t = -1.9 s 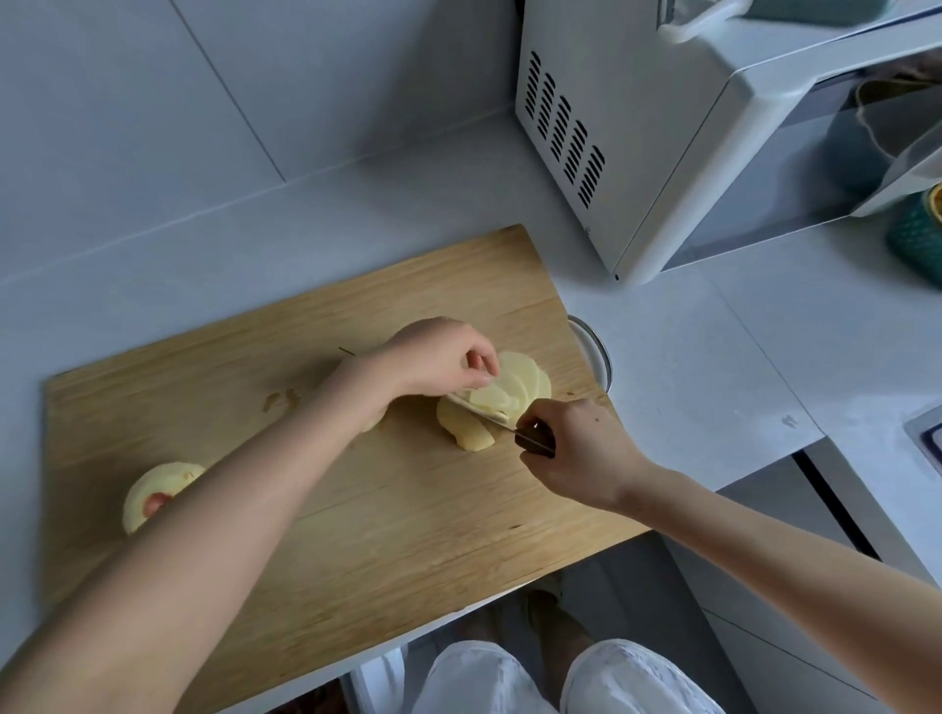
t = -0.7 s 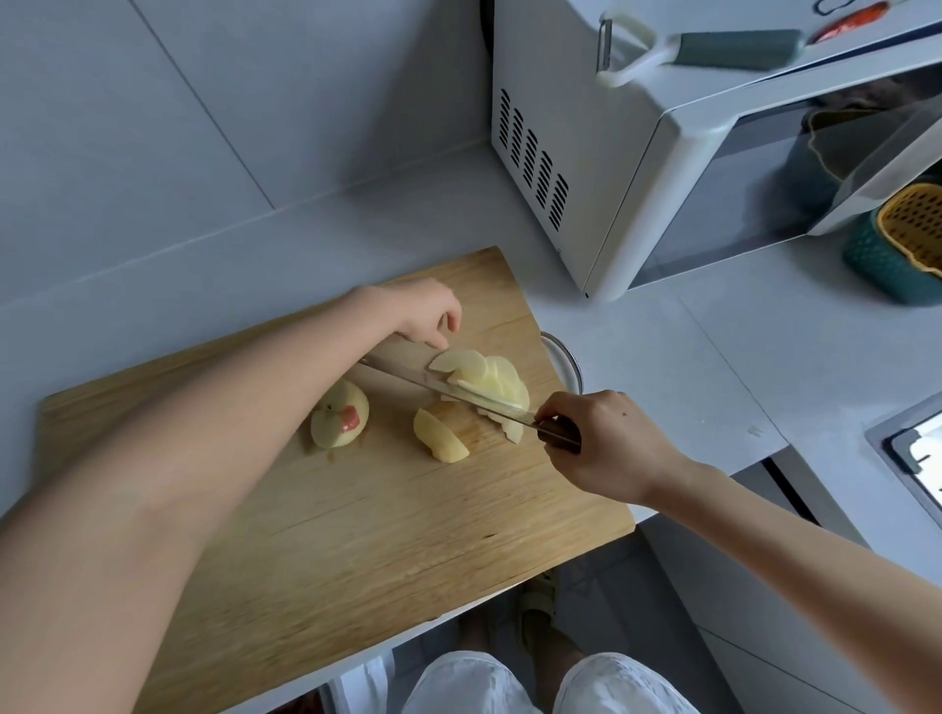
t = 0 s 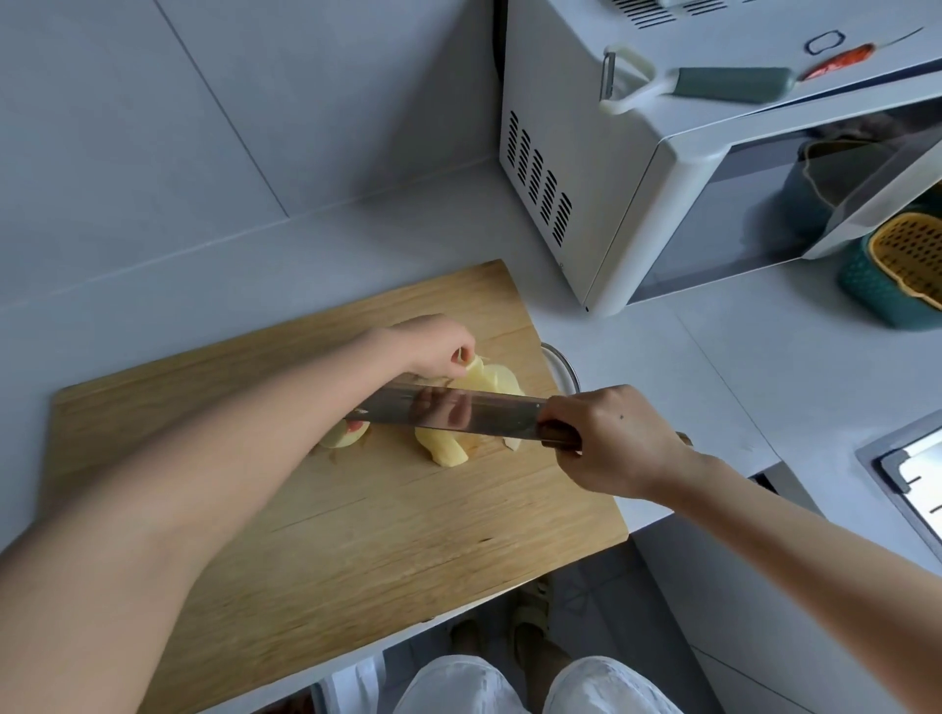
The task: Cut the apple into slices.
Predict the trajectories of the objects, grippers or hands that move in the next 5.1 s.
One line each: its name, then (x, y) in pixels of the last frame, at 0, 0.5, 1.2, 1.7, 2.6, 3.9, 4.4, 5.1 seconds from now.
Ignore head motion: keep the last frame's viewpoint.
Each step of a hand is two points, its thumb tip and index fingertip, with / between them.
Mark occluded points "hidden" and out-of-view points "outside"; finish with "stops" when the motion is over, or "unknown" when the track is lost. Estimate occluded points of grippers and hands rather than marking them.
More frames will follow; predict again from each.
cleaver with wooden handle: (464, 412) (482, 362) (431, 409) (431, 407) (424, 402) stops
pile of thin apple slices: (489, 381) (458, 390) stops
left hand: (467, 370)/(470, 360) (358, 288)/(353, 300) (433, 458)/(434, 445) (431, 453)/(432, 444) (430, 448)/(432, 443) (430, 453)/(434, 445) (433, 446)/(420, 436) (434, 445)/(421, 433)
right hand: (572, 442)/(549, 431) (545, 415)/(582, 443) (493, 459)/(505, 486) (494, 454)/(505, 484) (475, 446)/(481, 471) (480, 446)/(491, 476) (468, 442)/(475, 469) (477, 446)/(488, 476)

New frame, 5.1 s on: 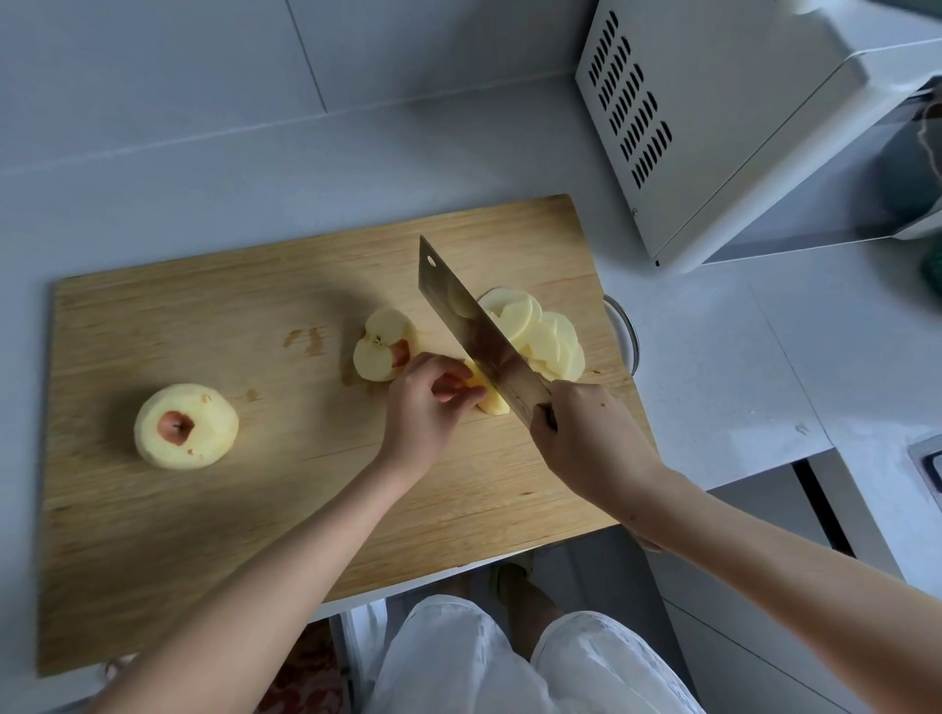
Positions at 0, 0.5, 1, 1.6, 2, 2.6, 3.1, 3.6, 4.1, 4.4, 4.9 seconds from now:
cleaver with wooden handle: (490, 343) (486, 334) (492, 341) (477, 335) (487, 338) (470, 337) (484, 339) (512, 321) (513, 323) stops
small peeled apple chunk: (489, 395) (486, 394) (486, 393) (483, 392) (482, 394) (480, 395) (480, 394) (487, 379) (490, 374) (480, 374) (487, 381)
left hand: (484, 391)/(471, 377) (480, 390)/(469, 378) (483, 393)/(471, 379) (480, 389)/(467, 379) (480, 391)/(472, 379) (478, 390)/(469, 382) (476, 386)/(469, 381) (503, 391)/(474, 363) (498, 393)/(476, 346) (497, 390)/(470, 352) (494, 386)/(472, 347)
right hand: (542, 399)/(557, 432) (527, 393)/(535, 427) (543, 400)/(558, 434) (518, 393)/(524, 423) (533, 399)/(541, 433) (513, 395)/(521, 423) (526, 398)/(530, 423) (557, 384)/(573, 416) (556, 384)/(561, 415) (549, 385)/(553, 414) (551, 388)/(562, 420)

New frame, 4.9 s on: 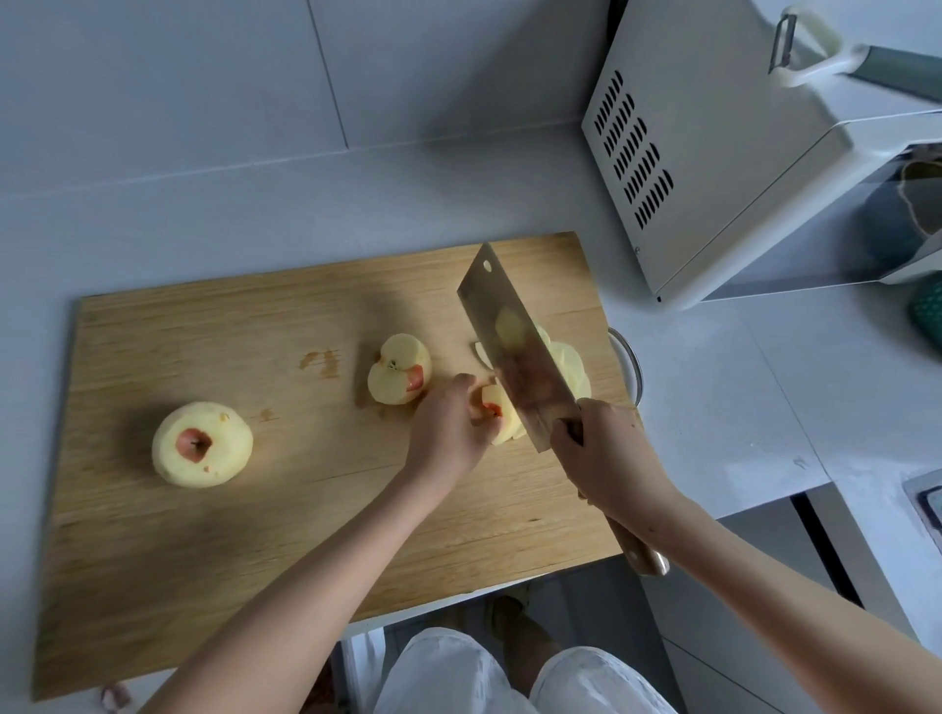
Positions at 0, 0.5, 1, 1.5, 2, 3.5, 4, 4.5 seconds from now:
cleaver with wooden handle: (523, 358) (538, 358) (529, 360) (529, 366) (527, 370) (502, 363) (500, 353) (521, 364)
left hand: (504, 412)/(482, 374) (517, 418)/(495, 370) (522, 405)/(491, 368) (518, 410)/(494, 371) (501, 395)/(490, 370) (504, 403)/(496, 397) (494, 398)/(488, 398) (464, 408)/(463, 398)
right hand: (561, 416)/(571, 448) (575, 417)/(583, 449) (570, 419)/(574, 447) (573, 424)/(581, 457) (568, 434)/(576, 469) (538, 423)/(542, 453) (537, 418)/(543, 448) (587, 442)/(596, 413)

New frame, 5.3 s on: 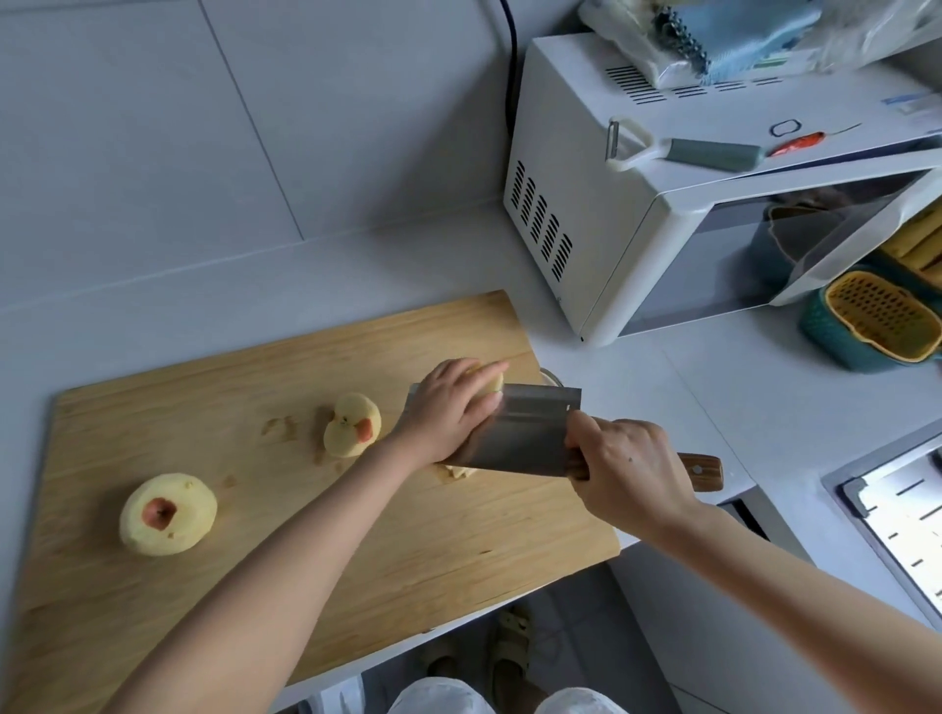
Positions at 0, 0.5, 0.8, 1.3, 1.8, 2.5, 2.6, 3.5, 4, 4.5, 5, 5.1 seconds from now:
cleaver with wooden handle: (515, 430) (562, 377) (538, 364) (524, 326) (481, 334) (379, 389) (369, 393) outside outside outside outside outside
peeled apple half: (352, 427) (352, 427) (352, 427) (352, 427) (352, 427) (348, 428) (325, 440) outside outside outside outside outside
pile of thin apple slices: (462, 468) (486, 421) (483, 414) (470, 360) (464, 365) stops
left hand: (493, 388)/(500, 359) (481, 424)/(461, 392) (521, 472)/(498, 400) (508, 392)/(475, 342) (373, 366)/(345, 367) (373, 458)/(342, 425) (353, 475)/(325, 432) outside outside outside outside outside
right hand: (598, 475)/(588, 457) (626, 436)/(647, 416) (593, 424)/(612, 406) (572, 384)/(584, 369) (529, 383)/(538, 376) (435, 437)/(440, 459) (431, 452)/(437, 475) outside outside outside outside outside

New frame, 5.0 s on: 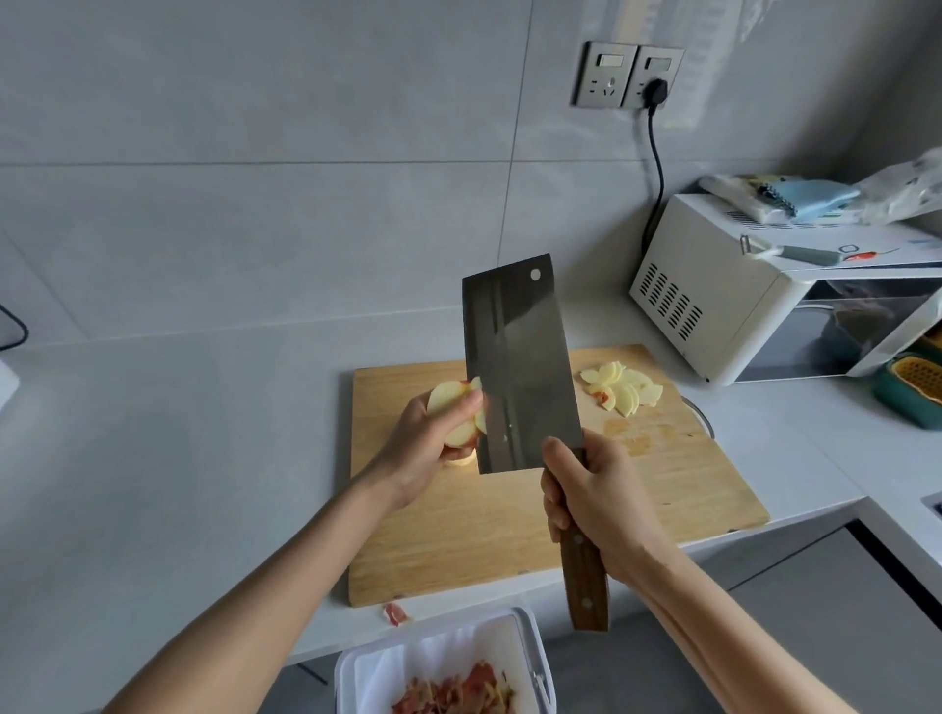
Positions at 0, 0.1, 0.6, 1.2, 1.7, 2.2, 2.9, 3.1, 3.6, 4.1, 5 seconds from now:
cleaver with wooden handle: (524, 380) (523, 384) (526, 394) (564, 360) (440, 427) (438, 420) (445, 423) (447, 421) (443, 425) (481, 510) (509, 576)
peeled apple half: (456, 414) (457, 418) (462, 419) (468, 419) (474, 422) (475, 425) (472, 435) (471, 434) (468, 443) (439, 560) (407, 631)
left hand: (484, 397)/(484, 407) (484, 400)/(485, 409) (464, 414)/(492, 399) (476, 406)/(489, 404) (493, 448)/(488, 403) (491, 448)/(490, 406) (481, 462)/(491, 422) (504, 464)/(489, 421) (496, 455)/(486, 435) (459, 595)/(465, 552) (438, 631)/(457, 615)
right hand: (539, 448)/(539, 467) (541, 445)/(543, 462) (547, 450)/(556, 463) (593, 412)/(599, 431) (539, 486)/(535, 489) (532, 485)/(534, 500) (524, 498)/(531, 504) (523, 491)/(533, 507) (517, 502)/(525, 514) (524, 578)/(535, 613) (535, 621)/(546, 633)

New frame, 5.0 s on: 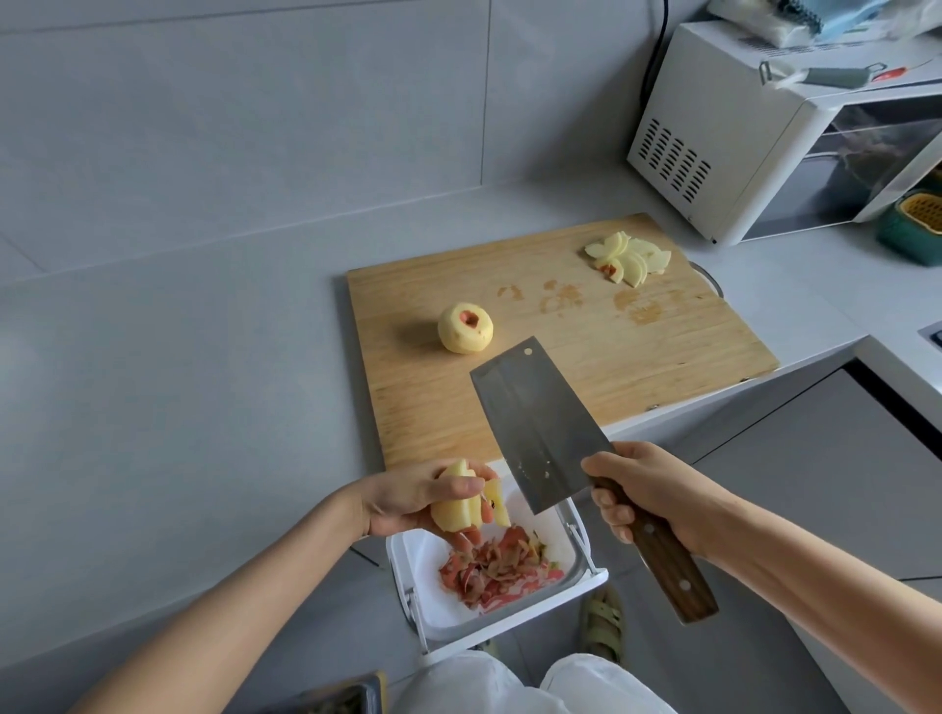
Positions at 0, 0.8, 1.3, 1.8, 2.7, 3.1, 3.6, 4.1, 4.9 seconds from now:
cleaver with wooden handle: (549, 436) (624, 311) (607, 276) (607, 271) (586, 272) (580, 274) (586, 270) stops
peeled apple half: (458, 496) (559, 350) (577, 313) (572, 312) (581, 313) stops
left hand: (492, 488)/(500, 480) (589, 370)/(552, 329) (605, 323)/(552, 304) (509, 318)/(536, 289) (578, 315)/(581, 309) (581, 305)/(578, 309) (578, 312)/(578, 310) (569, 324)/(576, 312) (573, 315)/(576, 310)
right hand: (579, 472)/(592, 479) (649, 343)/(655, 364) (640, 302)/(646, 318) (640, 297)/(658, 302) (636, 295)/(646, 306) (627, 298)/(637, 306) (634, 297)/(649, 300) (635, 304)/(650, 305) (635, 294)/(646, 303)

